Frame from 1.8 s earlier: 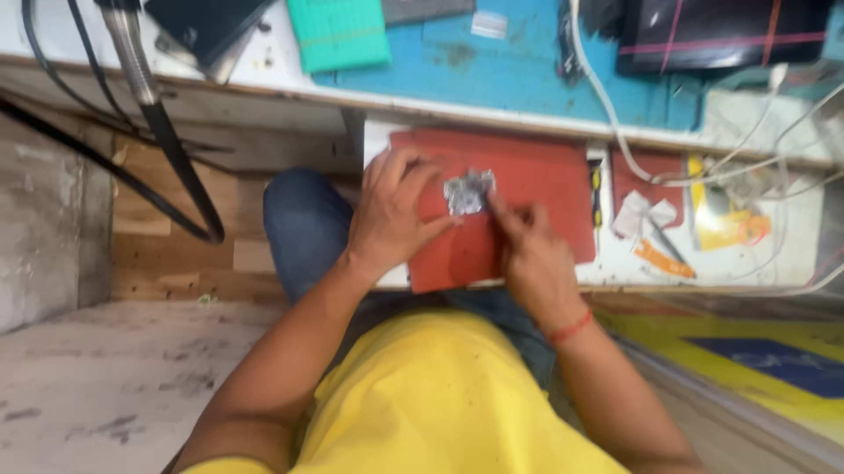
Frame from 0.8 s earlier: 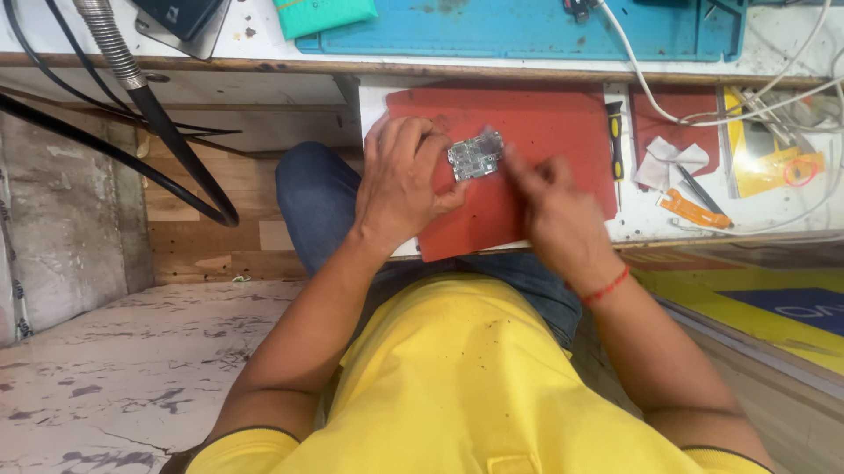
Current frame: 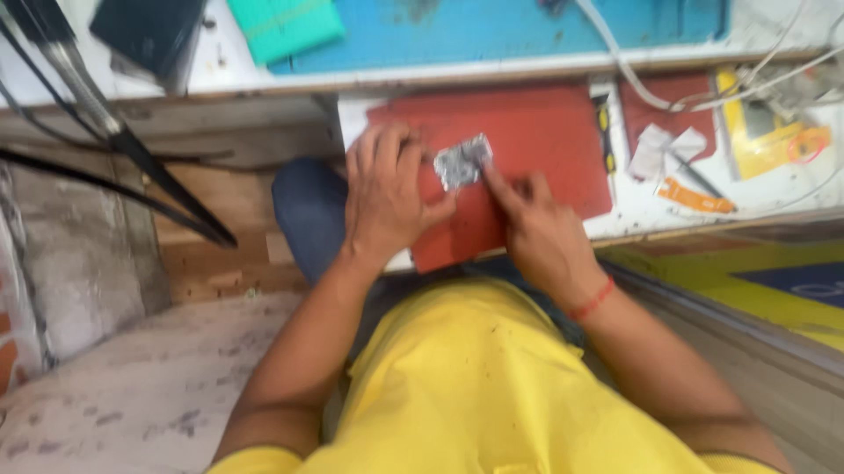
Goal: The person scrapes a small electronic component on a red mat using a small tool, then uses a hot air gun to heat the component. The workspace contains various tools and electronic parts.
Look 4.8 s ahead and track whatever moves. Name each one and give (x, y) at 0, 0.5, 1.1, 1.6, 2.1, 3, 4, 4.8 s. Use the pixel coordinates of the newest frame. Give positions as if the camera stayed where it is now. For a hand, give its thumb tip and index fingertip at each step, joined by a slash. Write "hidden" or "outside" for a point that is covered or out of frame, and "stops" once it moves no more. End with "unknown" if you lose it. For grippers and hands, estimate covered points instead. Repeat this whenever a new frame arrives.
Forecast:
purple and teal cleaning toothbrush: (485, 167) (479, 150) (488, 168) (474, 178) (458, 181) (486, 146) (481, 148) (457, 188)
right hand: (516, 209)/(484, 157) (515, 213)/(489, 165) (519, 213)/(488, 161) (518, 216)/(477, 175) (496, 216)/(463, 175) (517, 194)/(488, 151) (518, 204)/(486, 153) (496, 220)/(458, 179)

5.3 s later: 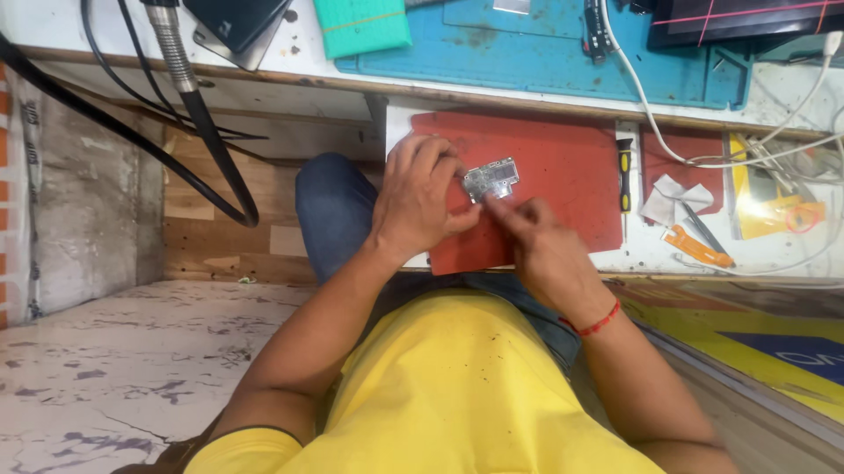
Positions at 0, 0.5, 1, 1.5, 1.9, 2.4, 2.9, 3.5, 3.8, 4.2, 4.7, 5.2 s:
purple and teal cleaning toothbrush: (487, 199) (484, 199) (488, 198) (488, 203) (520, 167) (513, 170) (514, 177) (491, 211) (489, 212) (503, 201) (492, 207) (493, 210)
left hand: (471, 206)/(458, 174) (472, 209)/(457, 168) (475, 209)/(461, 170) (474, 213)/(460, 176) (478, 211)/(461, 176) (475, 214)/(458, 179) (475, 217)/(456, 169) stops
right hand: (525, 236)/(489, 197) (521, 238)/(490, 199) (524, 232)/(491, 192) (527, 240)/(493, 199) (547, 218)/(524, 173) (542, 225)/(519, 182) (534, 225)/(511, 182) (535, 239)/(502, 194) (528, 243)/(498, 203) (530, 236)/(507, 192) stops

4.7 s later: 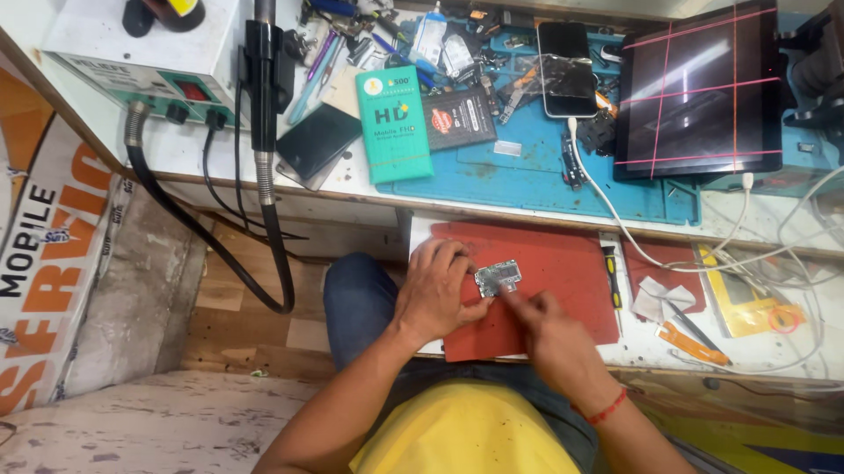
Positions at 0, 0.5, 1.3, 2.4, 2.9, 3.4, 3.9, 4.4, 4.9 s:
purple and teal cleaning toothbrush: (501, 292) (503, 295) (503, 288) (525, 258) (511, 259) (510, 286) (517, 280) (512, 258) (527, 265)
left hand: (486, 306)/(469, 275) (484, 303)/(470, 271) (493, 297)/(481, 266) (488, 293)/(481, 265) (488, 294)/(480, 254) (487, 293)/(479, 261) (488, 299)/(472, 260) (487, 297)/(473, 264) (489, 296)/(479, 259)
right hand: (536, 325)/(512, 286) (537, 322)/(512, 283) (543, 316)/(517, 278) (544, 313)/(522, 273) (537, 311)/(514, 273) (539, 316)/(513, 277) (542, 325)/(519, 281) (537, 316)/(517, 274) (545, 314)/(524, 272)

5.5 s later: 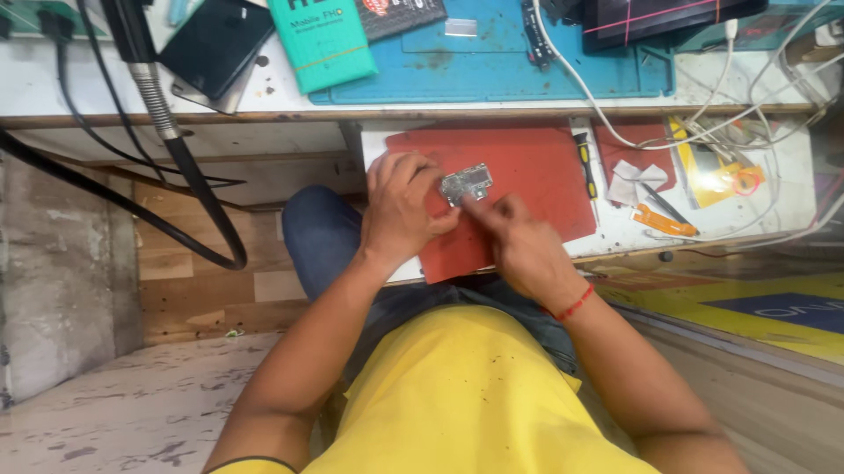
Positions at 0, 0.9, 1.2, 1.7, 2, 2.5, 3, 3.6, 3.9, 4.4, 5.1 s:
purple and teal cleaning toothbrush: (466, 200) (484, 189) (486, 181) (482, 190) (467, 215) (467, 210) (465, 209) (479, 182) (464, 207) stops
right hand: (497, 227)/(471, 192) (515, 230)/(481, 194) (520, 223)/(490, 184) (514, 232)/(478, 193) (513, 241)/(477, 203) (508, 234)/(475, 200) (511, 232)/(474, 197) (514, 229)/(482, 194) (505, 230)/(473, 197) (512, 233)/(478, 197) (511, 235)/(475, 202)

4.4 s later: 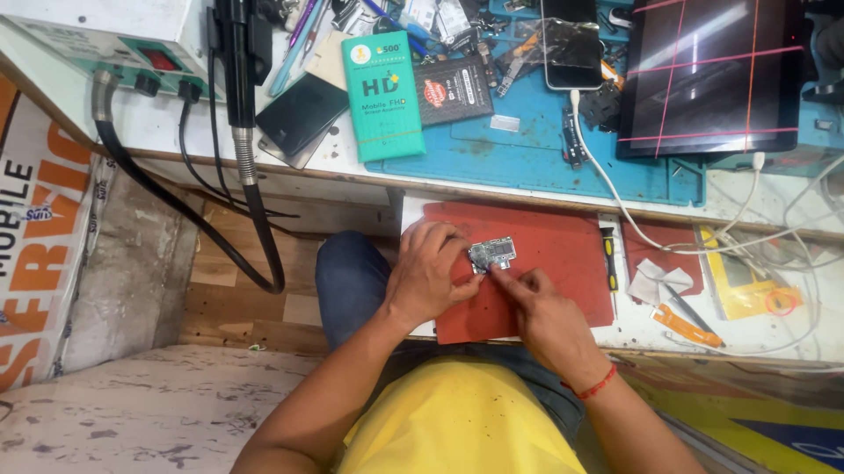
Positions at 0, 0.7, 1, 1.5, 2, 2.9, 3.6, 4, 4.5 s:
purple and teal cleaning toothbrush: (493, 267) (488, 270) (494, 266) (487, 269) (496, 265) (489, 274) (505, 242) (505, 268) (508, 265)

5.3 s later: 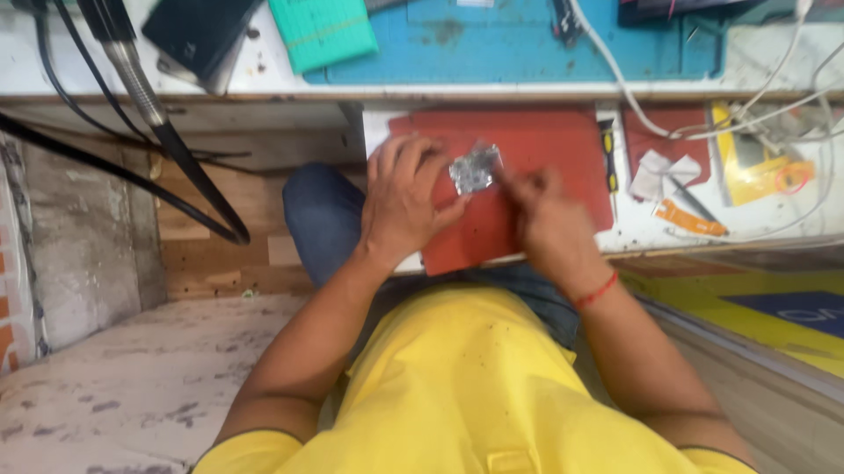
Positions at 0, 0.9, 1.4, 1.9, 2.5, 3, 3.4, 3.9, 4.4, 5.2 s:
purple and teal cleaning toothbrush: (498, 171) (477, 189) (476, 189) (493, 184) (506, 164) (580, 168) (626, 205) stops
black hot air gun with hose: (108, 18) (108, 18) (108, 18) (108, 18) (108, 18) outside (398, 177) (460, 246) (401, 231) (379, 228)
left hand: (460, 201)/(448, 161) (462, 198)/(446, 162) (462, 198)/(446, 160) (463, 201)/(448, 162) (466, 206)/(447, 164) (121, 18)/outside (376, 190)/(348, 148) (483, 259)/(446, 181) (417, 208)/(409, 194) (404, 194)/(400, 185)
right hand: (526, 210)/(495, 166) (524, 218)/(488, 177) (524, 218)/(487, 179) (528, 212)/(494, 171) (536, 201)/(516, 166) (551, 211)/(568, 174) (494, 226)/(514, 178) (450, 233)/(467, 203) (509, 205)/(521, 160) (508, 197)/(483, 151)

